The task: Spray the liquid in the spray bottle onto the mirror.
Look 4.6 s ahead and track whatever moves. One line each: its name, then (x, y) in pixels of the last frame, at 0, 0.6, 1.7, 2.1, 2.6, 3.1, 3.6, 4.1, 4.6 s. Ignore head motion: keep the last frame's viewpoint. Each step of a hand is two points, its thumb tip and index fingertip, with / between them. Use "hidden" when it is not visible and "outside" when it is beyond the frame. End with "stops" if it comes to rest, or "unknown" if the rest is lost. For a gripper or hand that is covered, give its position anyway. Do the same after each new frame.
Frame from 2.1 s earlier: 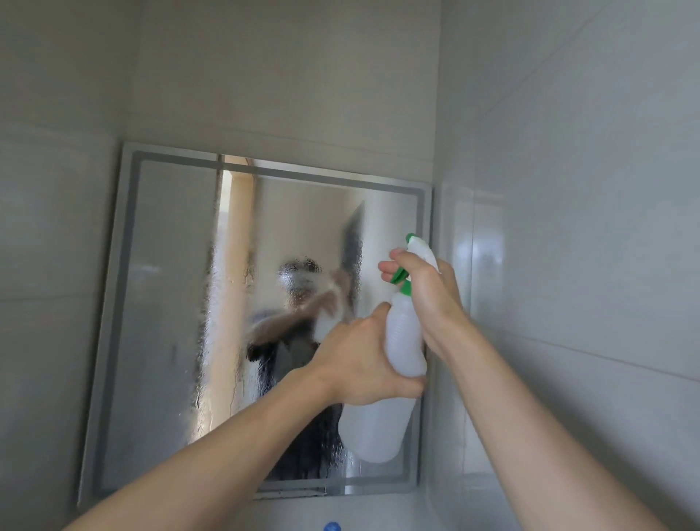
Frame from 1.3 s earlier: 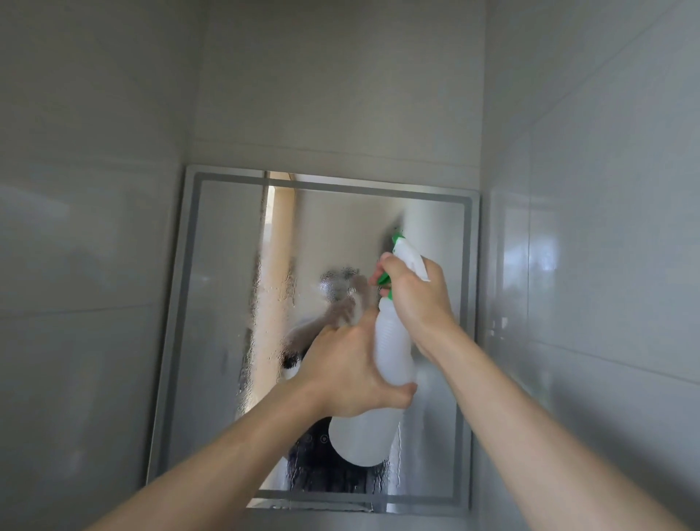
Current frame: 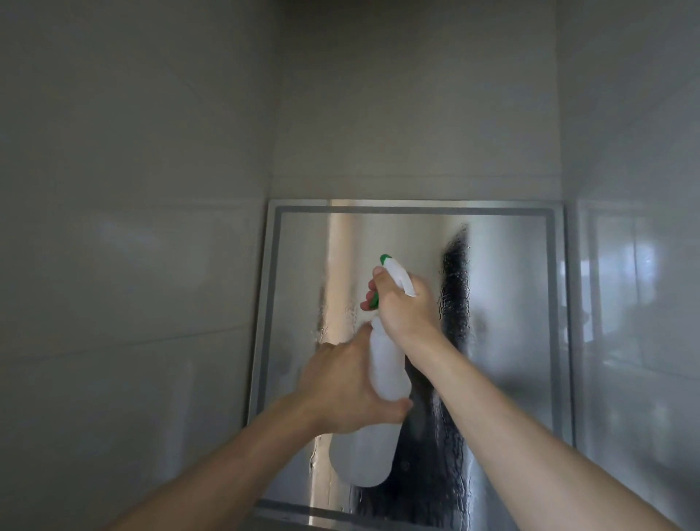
white spray bottle with green trigger: (381, 378) (342, 356) (310, 349) (336, 372) (412, 436) outside outside outside outside
left hand: (416, 407)/(387, 348) (381, 374)/(355, 318) (352, 368)/(321, 318) (382, 387)/(351, 339) (456, 456)/(419, 394) (518, 524)/(509, 499) outside outside outside
right hand: (375, 268)/(372, 290) (340, 246)/(338, 257) (306, 243)/(299, 261) (325, 264)/(325, 283) (394, 322)/(393, 344) (467, 412)/(467, 434) (480, 487)/(484, 519) outside outside

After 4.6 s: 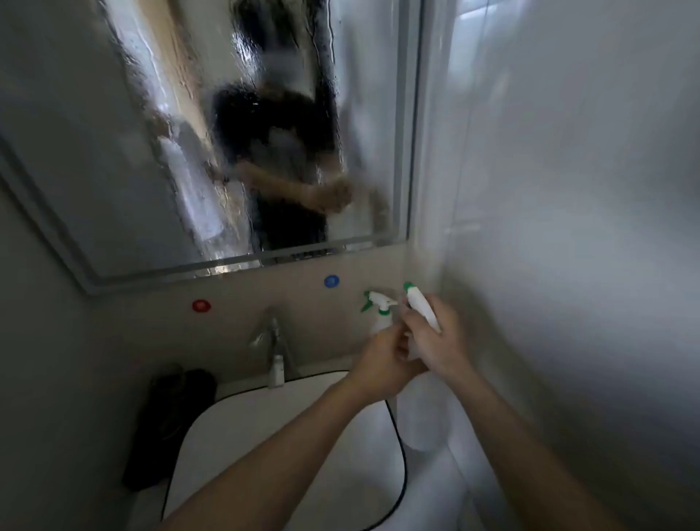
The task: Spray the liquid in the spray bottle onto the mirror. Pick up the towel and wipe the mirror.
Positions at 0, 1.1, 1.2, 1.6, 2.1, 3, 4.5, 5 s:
white spray bottle with green trigger: (422, 378) (433, 475) (429, 479) (414, 482) (414, 482) hidden hidden hidden
purple towel: hidden outside outside outside outside outside outside (125, 477)
left hand: (430, 361)/(423, 336) (370, 475)/(368, 457) (362, 479)/(361, 461) (336, 477)/(337, 468) (270, 495)/(273, 482) outside outside (33, 449)/(23, 462)
right hand: (405, 310)/(406, 317) (433, 457)/(441, 457) (432, 459)/(440, 460) (407, 423)/(419, 405) (319, 440)/(322, 420) outside outside (157, 384)/(156, 402)

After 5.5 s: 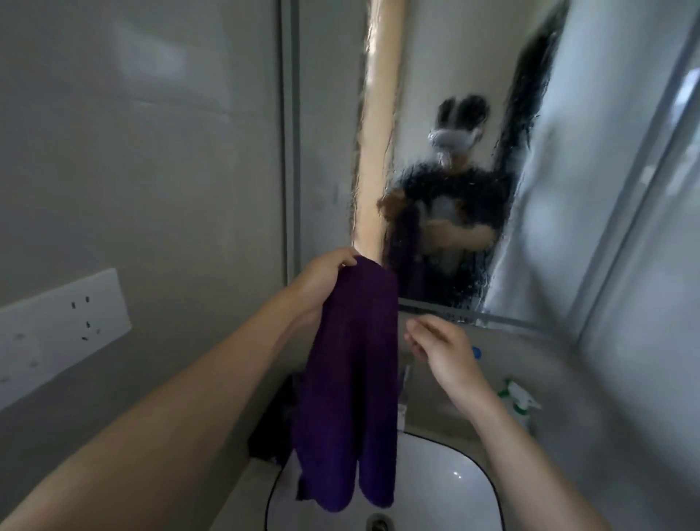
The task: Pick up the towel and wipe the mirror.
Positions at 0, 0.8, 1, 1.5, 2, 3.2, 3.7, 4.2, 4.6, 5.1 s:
purple towel: (350, 383) (420, 328) (429, 329) (441, 323) (450, 323) (655, 163) (625, 117) (565, 167) (633, 111) (531, 87)
left hand: (354, 266)/(362, 270) (373, 185)/(395, 188) (357, 204)/(379, 209) (406, 241)/(391, 237) (467, 205)/(480, 222) (492, 132)/(518, 58) (484, 97)/outside (487, 98)/outside (487, 96)/outside (488, 93)/outside
right hand: (408, 322)/(403, 338) (479, 359)/(461, 349) (506, 319)/(491, 302) (518, 249)/(498, 252) (469, 318)/(449, 288) (684, 57)/outside outside (562, 109)/(552, 57) (688, 2)/outside outside

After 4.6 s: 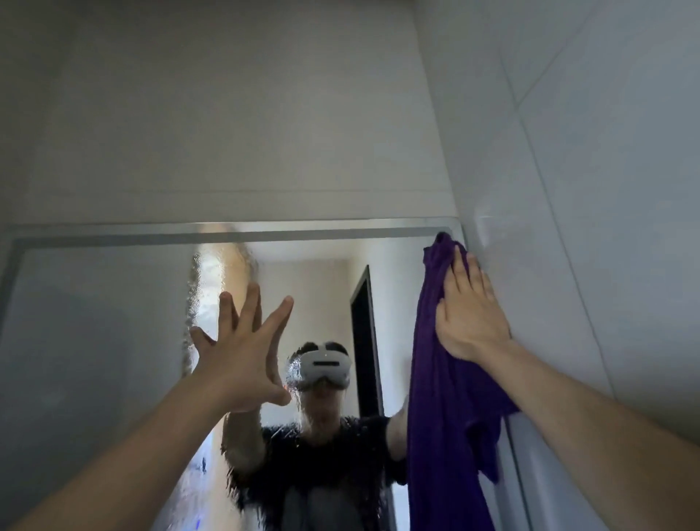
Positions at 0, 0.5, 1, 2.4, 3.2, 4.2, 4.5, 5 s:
purple towel: (454, 389) (344, 375) (372, 448) (356, 471) (209, 508) (79, 477) (146, 526) (222, 392)
left hand: (293, 398)/(286, 290) (294, 393)/(265, 284) (286, 396)/(260, 279) (184, 397)/(134, 298) (171, 404)/(137, 299) (51, 410)/(33, 318) stops
right hand: (445, 300)/(452, 259) (298, 298)/(302, 255) (348, 382)/(337, 329) (317, 376)/(300, 326) (172, 419)/(165, 357) (60, 394)/(69, 332) (121, 460)/(107, 396) (176, 278)/(186, 233)

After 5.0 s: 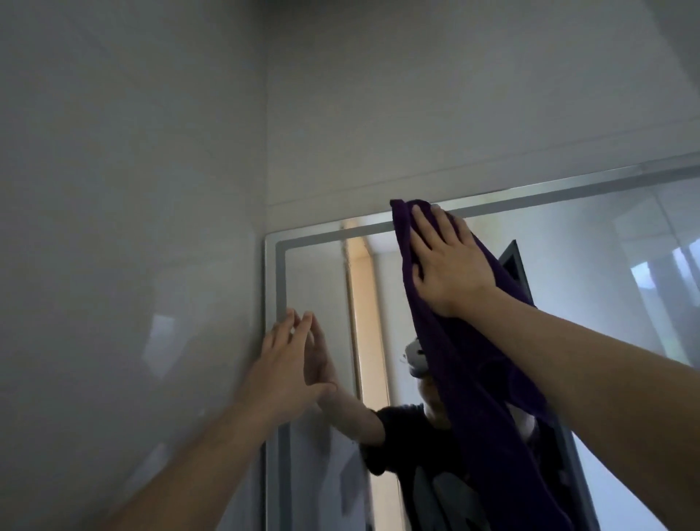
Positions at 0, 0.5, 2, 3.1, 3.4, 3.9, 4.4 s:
purple towel: (476, 367) (341, 402) (327, 529) outside outside outside outside
left hand: (339, 381)/(305, 305) (317, 362)/(308, 318) (278, 388)/(296, 335) (369, 429)/(361, 328) (555, 454)/(543, 337) (549, 458)/(556, 351) (549, 455)/(555, 350)
right hand: (412, 260)/(408, 218) (298, 330)/(288, 287) (282, 457)/(277, 395) (462, 477)/(443, 413) (619, 431)/(609, 360) outside (648, 526)/(677, 433)

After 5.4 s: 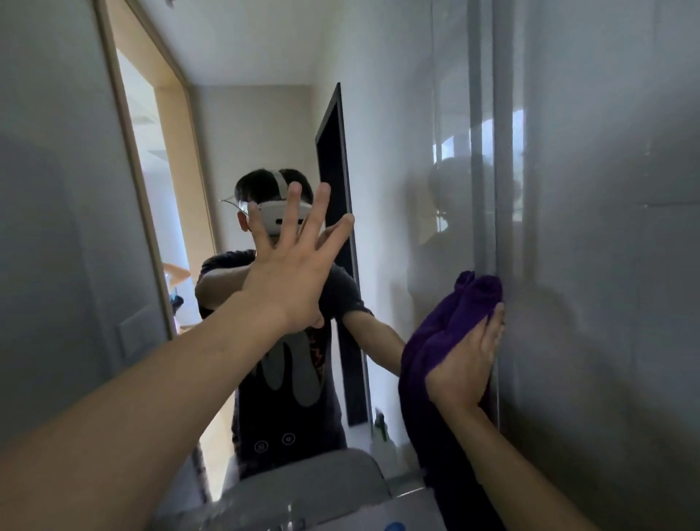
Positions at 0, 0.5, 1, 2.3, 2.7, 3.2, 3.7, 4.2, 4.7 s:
purple towel: (443, 389) (351, 452) (471, 446) (353, 487) (278, 424) outside (335, 483) (256, 465) (224, 444)
left hand: (315, 319)/(341, 211) (319, 316)/(343, 209) (316, 323)/(341, 212) (212, 348)/(230, 236) (211, 340)/(222, 235) (211, 341)/(221, 234) (210, 339)/(223, 235) (209, 332)/(224, 234) (166, 289)/(189, 219)
right hand: (429, 338)/(485, 308) (338, 395)/(331, 343) (441, 397)/(478, 330) (326, 443)/(330, 381) (247, 368)/(274, 308) outside/(203, 507) (324, 431)/(336, 382) (225, 418)/(228, 351) (191, 384)/(158, 323)

